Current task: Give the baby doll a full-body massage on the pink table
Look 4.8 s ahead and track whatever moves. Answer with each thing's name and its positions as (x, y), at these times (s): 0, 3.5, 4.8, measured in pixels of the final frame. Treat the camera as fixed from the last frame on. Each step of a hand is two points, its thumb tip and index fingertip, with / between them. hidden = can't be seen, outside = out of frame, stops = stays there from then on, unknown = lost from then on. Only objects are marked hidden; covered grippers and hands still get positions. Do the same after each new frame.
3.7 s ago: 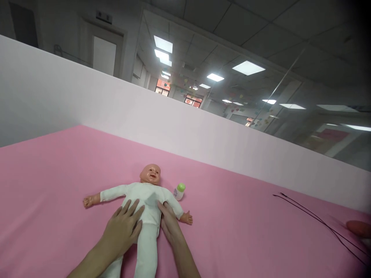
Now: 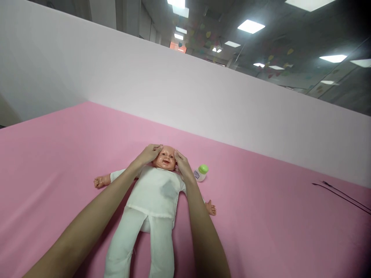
left hand: (167, 145)/(165, 154) (177, 172)/(193, 169) (114, 170)/(115, 164)
right hand: (174, 150)/(169, 150) (173, 192)/(177, 164) (207, 220)/(213, 214)

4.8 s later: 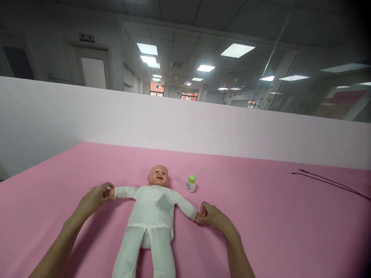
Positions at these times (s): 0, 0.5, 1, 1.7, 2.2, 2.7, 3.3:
left hand: (113, 195)/(112, 190) (137, 193)/(136, 186) (135, 197)/(145, 194) (133, 194)/(137, 188) (133, 197)/(139, 188) (130, 194)/(134, 190) (126, 190)/(128, 191)
right hand: (200, 222)/(204, 215) (187, 193)/(190, 185) (173, 205)/(162, 200) (179, 202)/(174, 195) (179, 203)/(176, 193) (179, 200)/(177, 193) (181, 196)/(181, 191)

